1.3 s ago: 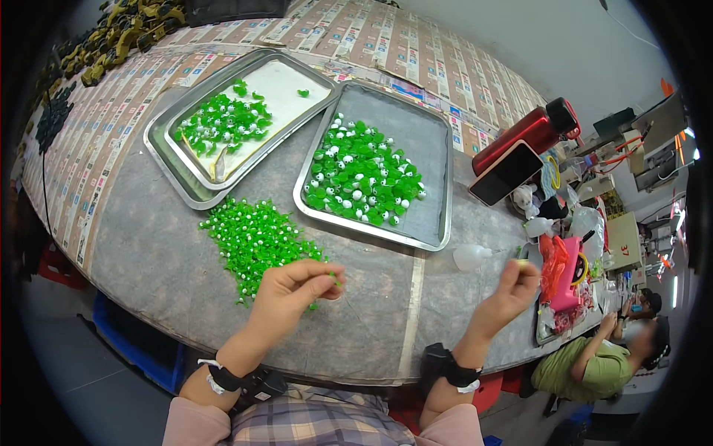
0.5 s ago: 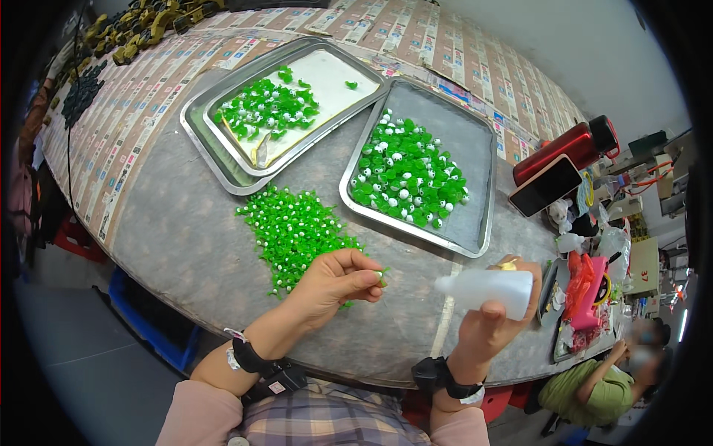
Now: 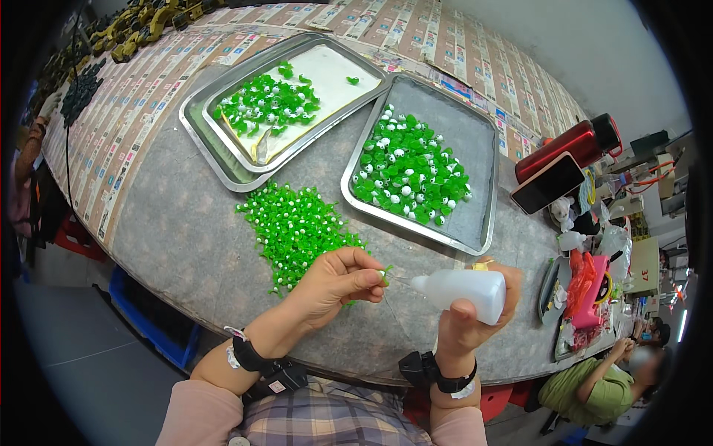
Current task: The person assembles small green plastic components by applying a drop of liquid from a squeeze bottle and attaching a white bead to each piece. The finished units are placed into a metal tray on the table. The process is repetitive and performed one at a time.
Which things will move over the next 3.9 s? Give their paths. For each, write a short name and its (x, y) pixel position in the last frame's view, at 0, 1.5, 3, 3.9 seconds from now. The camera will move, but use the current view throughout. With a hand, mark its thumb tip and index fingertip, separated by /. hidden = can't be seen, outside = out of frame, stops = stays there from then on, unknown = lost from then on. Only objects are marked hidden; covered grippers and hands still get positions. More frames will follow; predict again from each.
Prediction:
translucent squeeze bottle: (463, 293) (524, 252) (512, 271) (512, 271)
left hand: (375, 273)/(377, 270) (370, 268)/(371, 262) (369, 269)/(372, 264) (382, 290)/(382, 281)
right hand: (440, 313)/(481, 269) (517, 258)/(528, 245) (400, 282)/(401, 262) (401, 286)/(399, 271)

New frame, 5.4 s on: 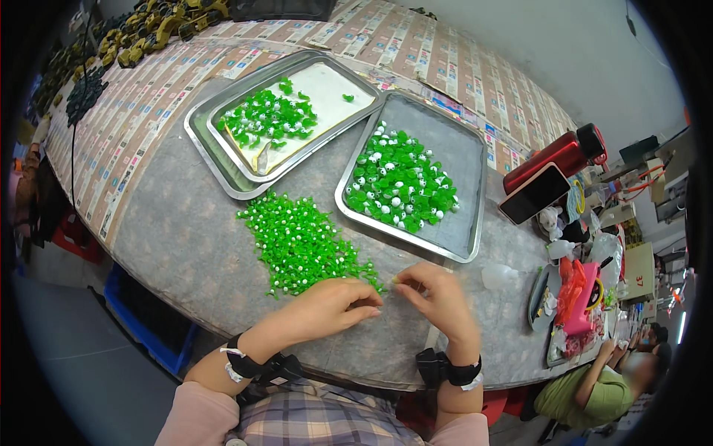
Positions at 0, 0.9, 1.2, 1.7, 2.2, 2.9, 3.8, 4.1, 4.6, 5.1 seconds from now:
translucent squeeze bottle: (497, 278) (497, 278) (513, 270) (471, 289) (451, 293) (461, 291) (516, 258) (504, 282) stops
white bead with green cap: (455, 207) (455, 207) (455, 207) (455, 207) (455, 207) (455, 207) (455, 207) (455, 207) (462, 202) (387, 276)
left hand: (377, 313)/(377, 304) (368, 271)/(372, 268) (371, 277)/(377, 272) (368, 280)/(369, 276) (369, 279)/(371, 276) (369, 278)/(371, 279) (364, 273)/(365, 266) (366, 273)/(368, 267) (367, 271)/(368, 265) (368, 278)/(373, 273)
right hand: (402, 288)/(405, 278) (535, 281)/(551, 274) (508, 272)/(516, 259) (464, 316)/(492, 278) (430, 316)/(469, 278) (462, 309)/(480, 280) (513, 260)/(526, 249) (509, 284)/(525, 271) (464, 211)/(472, 197) (392, 281)/(391, 265)

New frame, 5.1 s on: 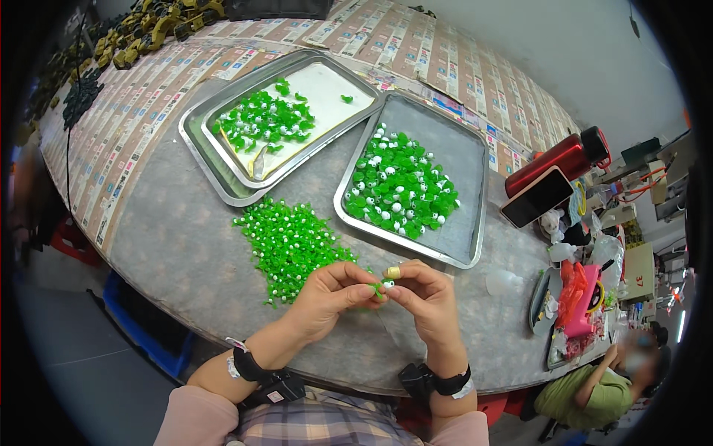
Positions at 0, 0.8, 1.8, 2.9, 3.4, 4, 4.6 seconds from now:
translucent squeeze bottle: (501, 283) (501, 283) (501, 283) (501, 283) (511, 298) (454, 312) (457, 306)
left hand: (367, 287)/(372, 282) (368, 287)/(370, 283) (291, 153)/(285, 140) (364, 286)/(369, 284) (365, 291)/(372, 284) unknown
right hand: (391, 290)/(390, 273) (391, 296)/(395, 277) (386, 311)/(389, 294) (518, 282)/(539, 272) (502, 317)/(520, 284) (433, 337)/(471, 296) (457, 328)/(480, 295)

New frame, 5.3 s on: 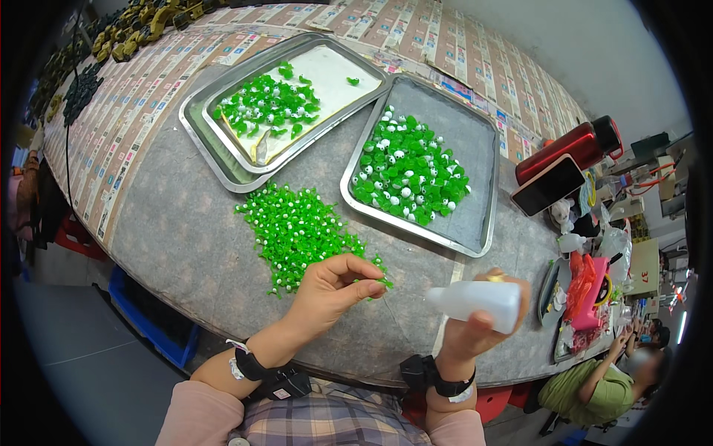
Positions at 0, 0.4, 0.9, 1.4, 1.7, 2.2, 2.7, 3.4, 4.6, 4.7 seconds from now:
translucent squeeze bottle: (478, 302) (521, 262) (516, 268) (510, 275) stops
small green plastic piece: (385, 283) (385, 278) (378, 280) (383, 285) (385, 289) (386, 283) (382, 282) (360, 234) hidden hidden
white bead with green cap: hidden hidden hidden (417, 273) (393, 281) (398, 280) (391, 282) (370, 232) hidden hidden
left hand: (376, 287)/(376, 277) (376, 278)/(375, 272) (370, 277)/(372, 272) (374, 284)/(378, 278) (376, 288)/(379, 280) (375, 285)/(379, 277) (377, 284)/(377, 279) (356, 240)/(356, 237) (401, 308)/(406, 279) (397, 304)/(399, 276)
right hand: (479, 319)/(498, 283) (514, 267)/(525, 253) (473, 237)/(481, 215) (424, 279)/(437, 247) (401, 287)/(411, 261) (400, 287)/(403, 270) (395, 292)/(400, 275) (409, 281)/(408, 269) (416, 289)/(414, 279) (416, 289)/(414, 279)

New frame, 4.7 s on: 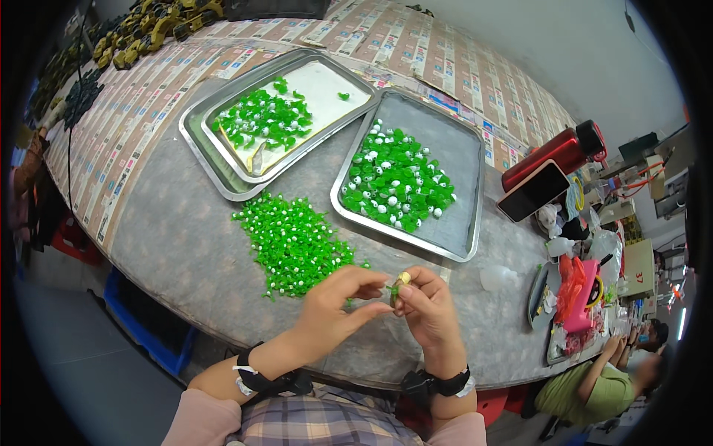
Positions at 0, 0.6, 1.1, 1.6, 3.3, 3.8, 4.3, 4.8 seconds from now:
translucent squeeze bottle: (497, 279) (497, 279) (512, 277) (469, 303) (447, 300) (508, 266) hidden hidden
small green plastic piece: (394, 290) (376, 287) (376, 284) (373, 287) (374, 285) (372, 281) (368, 282) (372, 286)
white bead with green cap: (437, 212) (437, 212) (437, 212) (437, 212) (437, 212) (437, 212) (437, 212) (433, 238)
left hand: (384, 304)/(385, 278) (368, 289)/(372, 283) (365, 284)/(370, 279) (364, 284)/(368, 282) (365, 289)/(365, 280) (362, 279)/(362, 274) (357, 280)/(358, 274) (362, 287)/(363, 279)
right hand: (402, 290)/(400, 282) (493, 292)/(505, 279) (505, 278)/(517, 262) (453, 327)/(487, 283) (436, 322)/(466, 280) (501, 271)/(513, 256) (465, 228)/(476, 224) (432, 247)/(440, 236)

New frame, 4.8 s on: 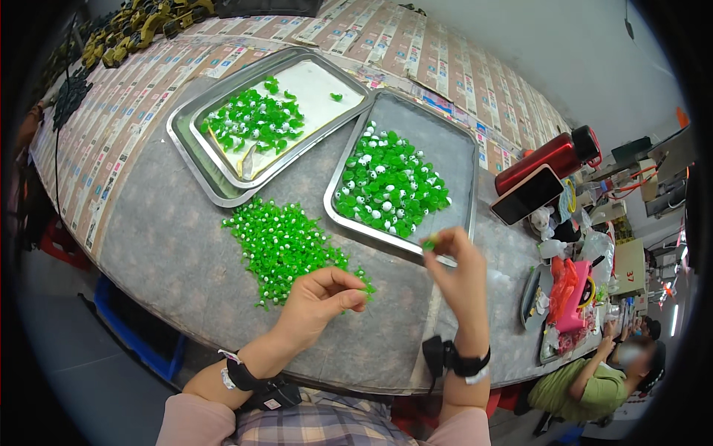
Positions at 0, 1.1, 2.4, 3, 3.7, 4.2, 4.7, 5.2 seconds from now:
translucent squeeze bottle: hidden (490, 283) (490, 283) (490, 283) (499, 278) (467, 312) (446, 312) (456, 309)
white bead with green cap: (429, 244) (377, 290) hidden hidden hidden hidden hidden hidden
left hand: (359, 296)/(359, 287) (360, 293)/(361, 287) (330, 246)/(337, 232) (355, 299)/(358, 285) (362, 289)/(371, 281) (361, 293)/(363, 290) unknown
right hand: (428, 252)/(436, 241) (382, 297)/(384, 283) (378, 305)/(381, 297) (379, 308)/(383, 304) (485, 281)/(498, 266) (461, 337)/(484, 294) (426, 336)/(462, 294) (455, 330)/(473, 293)

